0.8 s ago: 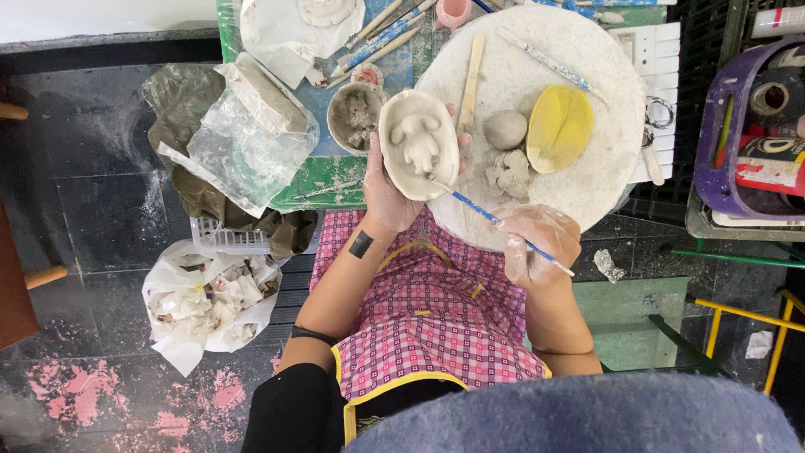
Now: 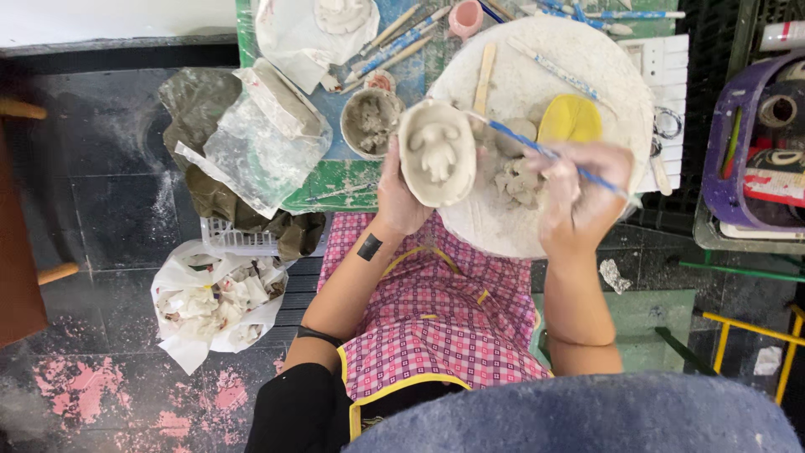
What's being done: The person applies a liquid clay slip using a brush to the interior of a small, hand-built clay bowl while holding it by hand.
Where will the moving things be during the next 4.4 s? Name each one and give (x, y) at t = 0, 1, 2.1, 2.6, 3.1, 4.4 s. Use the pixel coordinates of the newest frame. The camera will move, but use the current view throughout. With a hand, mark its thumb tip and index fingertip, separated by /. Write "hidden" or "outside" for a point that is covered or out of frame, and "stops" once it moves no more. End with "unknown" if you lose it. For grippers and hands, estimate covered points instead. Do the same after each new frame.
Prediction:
thin blue paintbrush: (541, 148) (478, 86) (505, 224) (495, 235) (502, 231) (480, 246)
left hand: (394, 133)/(445, 116) (401, 136)/(447, 125) (387, 129)/(445, 112) (387, 129)/(445, 112) (386, 130)/(445, 110) (383, 135)/(416, 97)
right hand: (558, 166)/(562, 162) (477, 88)/(484, 86) (515, 235)/(513, 228) (500, 241)/(500, 237) (510, 240)/(507, 236) (484, 262)/(480, 253)

